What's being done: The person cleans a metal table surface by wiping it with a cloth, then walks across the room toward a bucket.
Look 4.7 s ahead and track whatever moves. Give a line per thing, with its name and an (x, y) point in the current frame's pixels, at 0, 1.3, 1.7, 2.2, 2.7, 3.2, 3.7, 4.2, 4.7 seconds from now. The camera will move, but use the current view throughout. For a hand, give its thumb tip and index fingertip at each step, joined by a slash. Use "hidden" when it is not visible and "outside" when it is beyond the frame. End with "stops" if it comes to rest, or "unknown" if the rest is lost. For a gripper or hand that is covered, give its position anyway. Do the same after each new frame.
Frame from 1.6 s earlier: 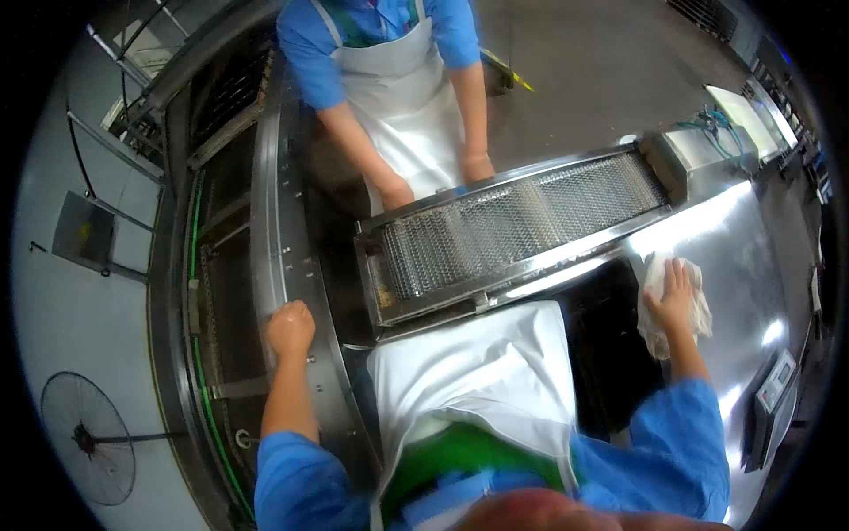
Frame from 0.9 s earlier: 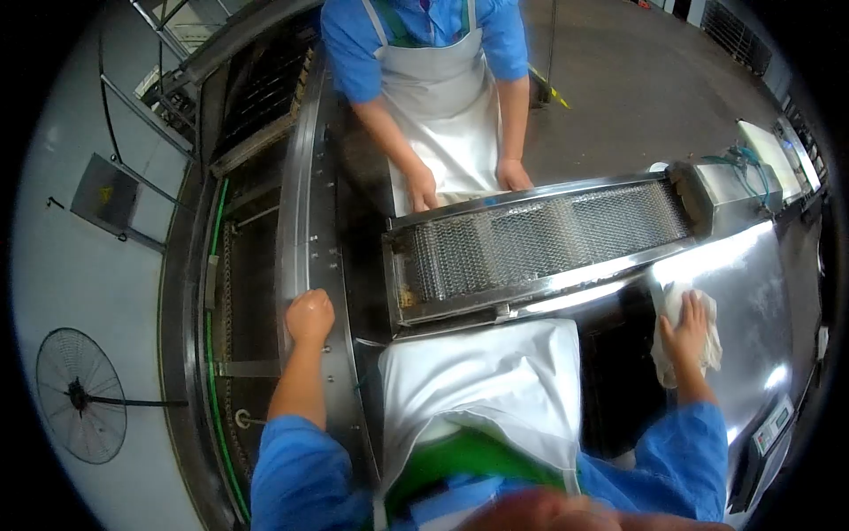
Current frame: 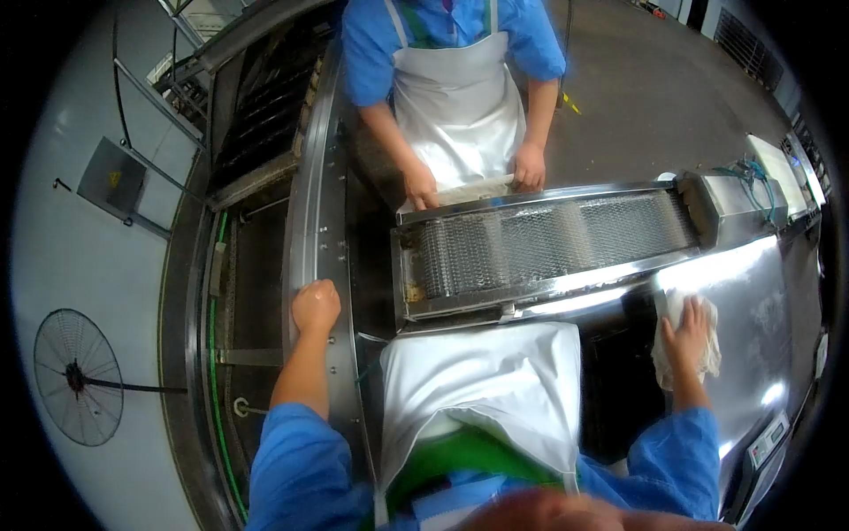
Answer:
off-white cleaning cloth: (686, 340) (688, 338) (688, 338) (687, 338) (679, 340) (680, 336) (718, 346) (691, 352) (695, 356)
right hand: (670, 324)/(690, 298) (665, 341)/(688, 295) (667, 333)/(686, 299) (665, 332)/(685, 300) (683, 327)/(693, 320) (695, 351)/(703, 340) (772, 333)/(778, 320) (762, 379)/(762, 377) (654, 345)/(673, 313)

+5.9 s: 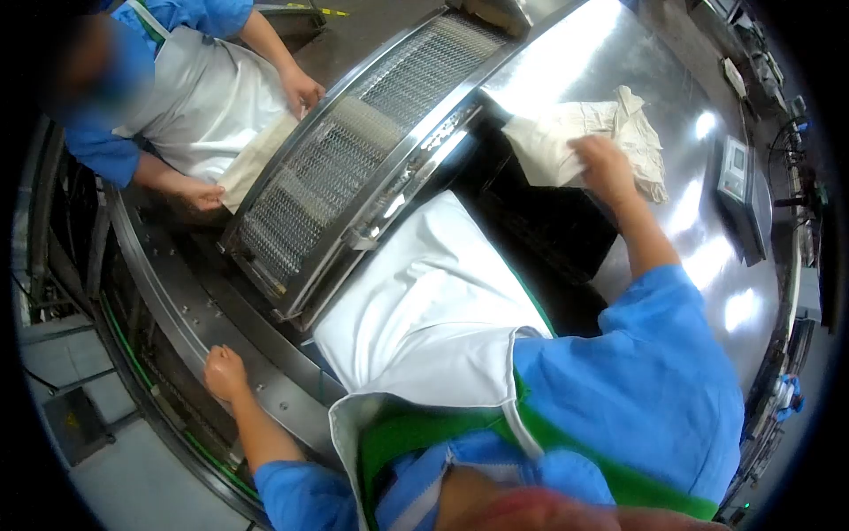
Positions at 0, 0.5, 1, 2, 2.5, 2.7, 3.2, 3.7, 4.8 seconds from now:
off-white cleaning cloth: (589, 143) (576, 131) (582, 146) (593, 141) (597, 128) (578, 117) (568, 76) (571, 138) (563, 136)
right hand: (583, 161)/(571, 145) (618, 106)/(610, 84) (576, 172)/(574, 144) (539, 138)/(542, 114) (572, 97)/(575, 92) (585, 83)/(580, 73) (658, 90)/(642, 74) (569, 110)/(583, 95) (553, 132)/(572, 104)

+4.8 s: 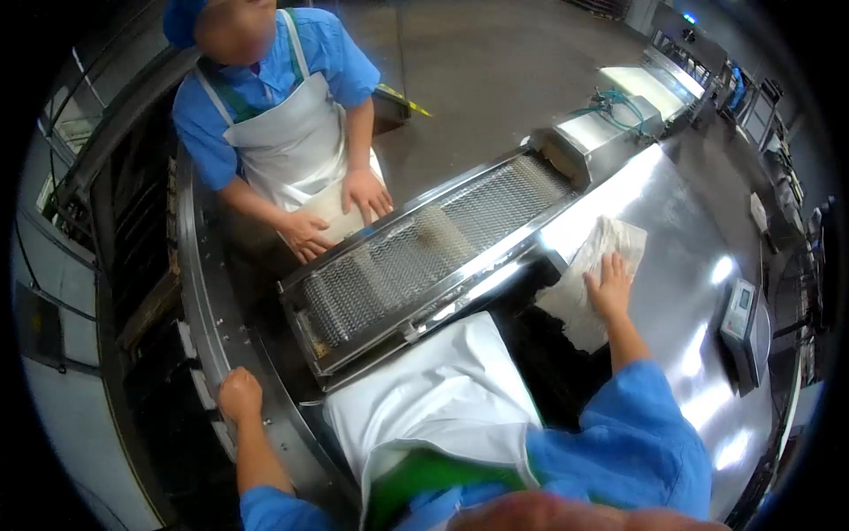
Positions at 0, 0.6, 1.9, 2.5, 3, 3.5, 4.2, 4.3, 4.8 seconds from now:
right hand: (587, 276)/(607, 254) (579, 298)/(593, 257) stops

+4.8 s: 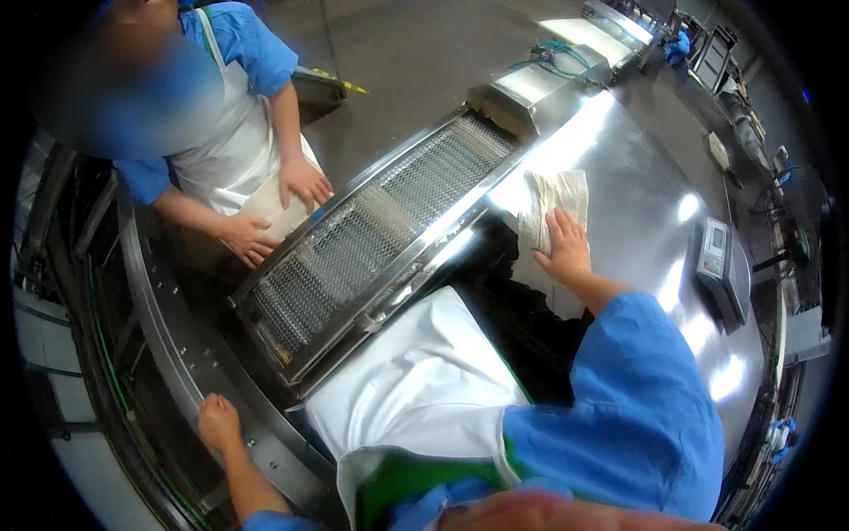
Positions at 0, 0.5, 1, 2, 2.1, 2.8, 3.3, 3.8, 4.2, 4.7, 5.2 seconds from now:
off-white cleaning cloth: (552, 238) (549, 243) (547, 240) (550, 241) (549, 241) hidden hidden hidden (570, 233) stops
left hand: (218, 398)/(217, 405) (216, 400)/(218, 407) (218, 400)/(220, 405) (220, 400)/(222, 404) (221, 399)/(222, 404) (229, 400)/(230, 396) (236, 391)/(234, 388) (241, 396)/(241, 390) (234, 410)/(235, 415) stops
right hand: (538, 253)/(550, 213) (541, 260)/(548, 214) (547, 255)/(547, 216) (551, 252)/(547, 215) (552, 253)/(549, 215) (431, 186)/(429, 158) (371, 186)/(399, 179) (534, 217)/(530, 191) (573, 248)/(570, 209) stops

